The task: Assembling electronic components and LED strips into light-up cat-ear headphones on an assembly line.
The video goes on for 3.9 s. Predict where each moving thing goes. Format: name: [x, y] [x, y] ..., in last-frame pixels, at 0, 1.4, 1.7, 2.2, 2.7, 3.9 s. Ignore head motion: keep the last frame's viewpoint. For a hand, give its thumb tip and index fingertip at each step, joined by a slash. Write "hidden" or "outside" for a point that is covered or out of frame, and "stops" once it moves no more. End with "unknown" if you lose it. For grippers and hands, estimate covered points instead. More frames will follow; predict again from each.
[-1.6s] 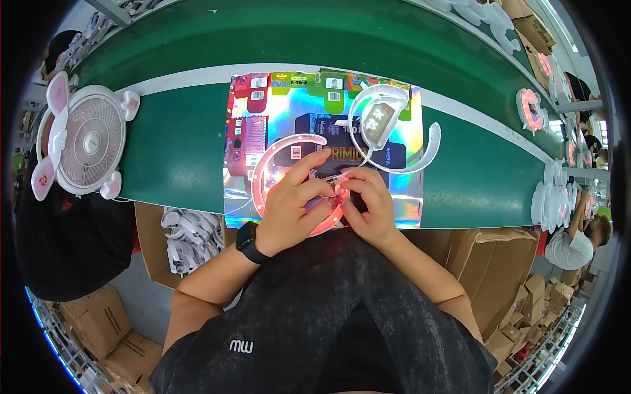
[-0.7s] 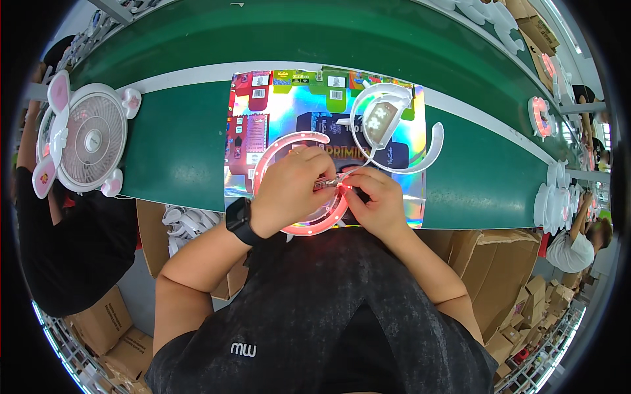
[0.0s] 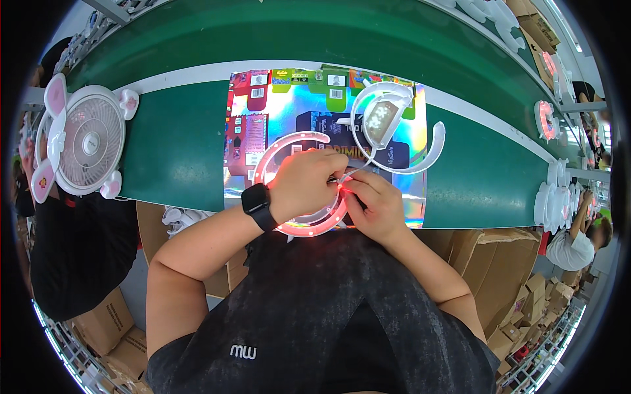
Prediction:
pink-lit LED ring housing with electronics: [298, 185] [296, 170] [298, 169] [298, 169] [334, 163] [362, 194]
white C-shaped diffuser cover: hidden [544, 196] [552, 197] [567, 146] [355, 150] [357, 196]
left hand: [332, 181]/[333, 173] [268, 151]/[274, 133] [215, 140]/[216, 121] [277, 216]/[259, 150] [329, 204]/[292, 143] [359, 149]/[363, 132]
right hand: [348, 192]/[348, 184] [539, 196]/[543, 195] [551, 213]/[560, 210] [564, 168]/[565, 165] [356, 205]/[340, 188] [394, 179]/[394, 160]

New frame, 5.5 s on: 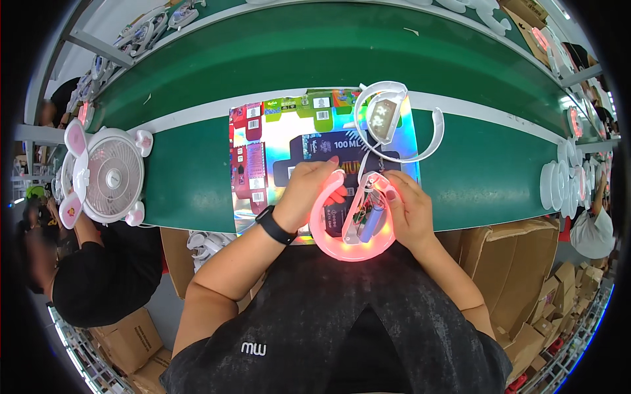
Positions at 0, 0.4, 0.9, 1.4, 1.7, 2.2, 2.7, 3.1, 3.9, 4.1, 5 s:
pink-lit LED ring housing with electronics: [355, 215] [364, 218] [367, 192] [350, 187] [333, 148] [401, 40] [484, 49] stops
white curved faceplate with display: [390, 120] [390, 120] [390, 120] [390, 120] [403, 98] [453, 50] [521, 60] stops
white C-shaped diffuser cover: [350, 219] [357, 223] [360, 192] [344, 187] [327, 148] [397, 35] [482, 46] stops
left hand: [336, 163]/[344, 177] [346, 193]/[333, 185] [337, 194]/[332, 166] [315, 192]/[312, 169] [279, 159]/[284, 140] [311, 170]/[308, 155] [314, 174]/[311, 161] [319, 173]/[316, 160] [344, 181]/[337, 156] unknown
right hand: [386, 196]/[388, 177] [386, 188]/[377, 185] [411, 166]/[388, 172] [379, 180]/[378, 159] [367, 138]/[372, 126] [435, 47]/[431, 47] [457, 96]/[460, 84] [522, 192]/[526, 185] [463, 246]/[466, 242] [469, 242]/[472, 238] [530, 219]/[533, 212]

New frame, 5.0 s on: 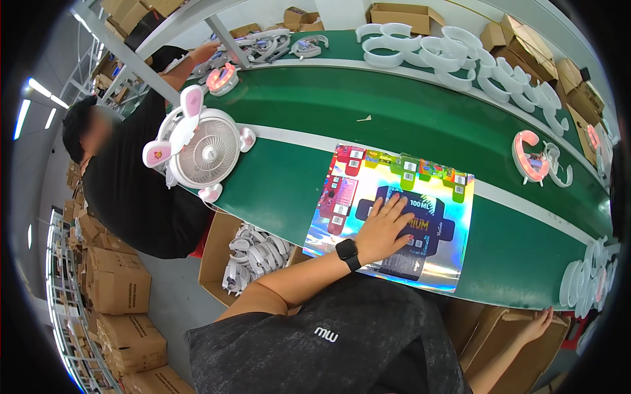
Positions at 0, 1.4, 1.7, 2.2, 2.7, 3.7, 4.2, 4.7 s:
white C-shaped diffuser cover: hidden hidden hidden hidden hidden hidden [507, 345] [543, 275]
white C-shaped diffuser cover: hidden hidden hidden hidden hidden hidden [505, 348] [542, 278]
white C-shaped diffuser cover: hidden hidden hidden hidden hidden hidden [507, 351] [554, 304]
white C-shaped diffuser cover: hidden hidden hidden hidden hidden hidden [506, 354] [553, 310]
left hand: [409, 238]/[411, 214] [489, 307]/[507, 291] [494, 313]/[504, 288] [495, 307]/[507, 282] [492, 308]/[508, 282] [498, 311]/[508, 285] [492, 310]/[507, 293] [529, 266]/[529, 263]
right hand: [548, 312]/[553, 307] [405, 332]/[411, 335] [403, 325]/[404, 333] [418, 330]/[412, 327] [428, 332]/[419, 325] [449, 337]/[447, 321] [510, 375]/[521, 340] [525, 318]/[533, 292]

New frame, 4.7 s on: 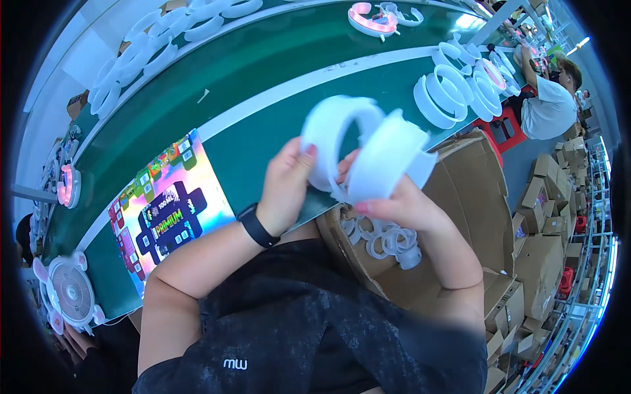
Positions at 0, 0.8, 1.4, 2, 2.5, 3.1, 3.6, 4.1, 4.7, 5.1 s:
white C-shaped diffuser cover: [337, 140] [265, 157] [265, 157] [265, 157] [265, 157] [271, 145] [333, 139] [348, 109] [369, 110] [369, 110]
white C-shaped diffuser cover: [343, 143] [269, 162] [269, 162] [269, 162] [269, 162] [334, 151] [357, 147] [425, 126] stops
white C-shaped diffuser cover: [385, 158] [316, 119] [300, 61] [350, 78] [390, 70] stops
white C-shaped diffuser cover: [399, 163] [359, 134] outside [424, 50] [412, 42] [412, 42] [412, 42] [412, 42] [424, 52] [482, 50]
left hand: [312, 148]/[322, 141] [315, 130]/[294, 89] [269, 82]/[268, 60] [339, 71]/[328, 65] [344, 81]/[331, 83] [279, 113]/[267, 112] [340, 107]/[326, 104] [346, 76]/[337, 71] unknown
right hand: [358, 208]/[348, 167] [368, 173]/[367, 143] [431, 34]/[431, 21] [413, 62]/[417, 50] [321, 153]/[328, 130] [371, 133]/[372, 137] [383, 147]/[387, 133] [441, 103]/[451, 90] [423, 70]/[419, 69] [475, 68]/[472, 58]

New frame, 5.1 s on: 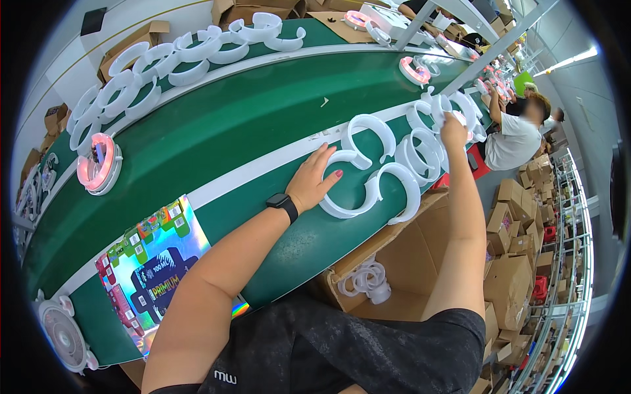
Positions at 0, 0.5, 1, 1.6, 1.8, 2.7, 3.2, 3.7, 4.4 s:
white C-shaped diffuser cover: [454, 111] [452, 148] hidden hidden hidden hidden hidden hidden hidden
left hand: [341, 175]/[334, 148] [336, 165]/[328, 149] [349, 264]/[361, 234] [340, 271]/[336, 254] [343, 270]/[336, 253] [336, 266]/[335, 251] [333, 265]/[332, 251] [332, 265]/[332, 251] [340, 260]/[349, 248]
right hand: [445, 125]/[442, 115] [462, 158]/[472, 143] [367, 282]/[379, 276] [318, 283]/[324, 279] [336, 286]/[337, 283] [333, 302]/[323, 299] [317, 289]/[313, 288] [314, 283]/[309, 283] [354, 272]/[347, 272]

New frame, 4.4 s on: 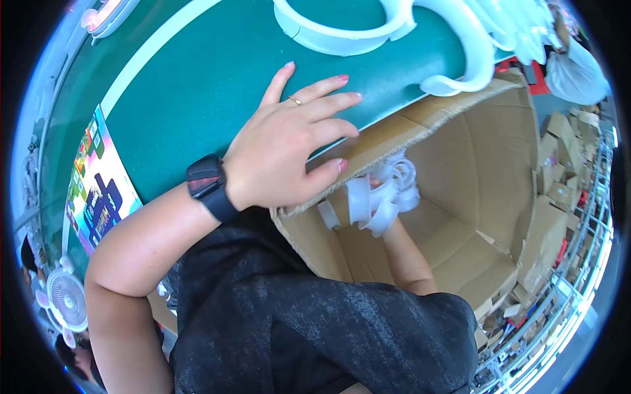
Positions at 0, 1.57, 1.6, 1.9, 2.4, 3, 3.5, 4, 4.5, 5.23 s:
white C-shaped diffuser cover: [383, 212] [115, 204] [117, 203] [180, 125] [173, 136] [177, 191] [260, 83] [207, 18] stops
white C-shaped diffuser cover: [375, 200] [54, 246] [52, 243] [70, 171] [63, 174] [63, 174] [63, 174] [62, 174] [53, 210] [242, 138]
white C-shaped diffuser cover: hidden [52, 249] [51, 248] [85, 201] [65, 182] [65, 182] [65, 182] [70, 171] [66, 185] [78, 180]
white C-shaped diffuser cover: hidden [78, 226] [79, 226] [77, 218] [75, 224] [75, 224] [75, 224] [95, 227] [86, 227] [75, 229]
white C-shaped diffuser cover: hidden [70, 301] [70, 299] [74, 298] [53, 307] stops
left hand: [329, 162]/[348, 139] [102, 251]/[111, 249] [101, 249]/[110, 246] [97, 242]/[107, 246] [88, 255]/[88, 253] [196, 270]/[189, 256] [118, 294]/[106, 293] [122, 248]/[104, 233] [105, 254]/[95, 244] [77, 262]/[73, 240]
right hand: [375, 170]/[365, 169] [81, 230]/[78, 206] [79, 226]/[77, 200] [153, 179]/[152, 159] [160, 177]/[153, 165] [163, 221]/[145, 210] [275, 53]/[293, 52] [122, 146]/[95, 133] [98, 201]/[88, 189] [345, 160]/[347, 147]

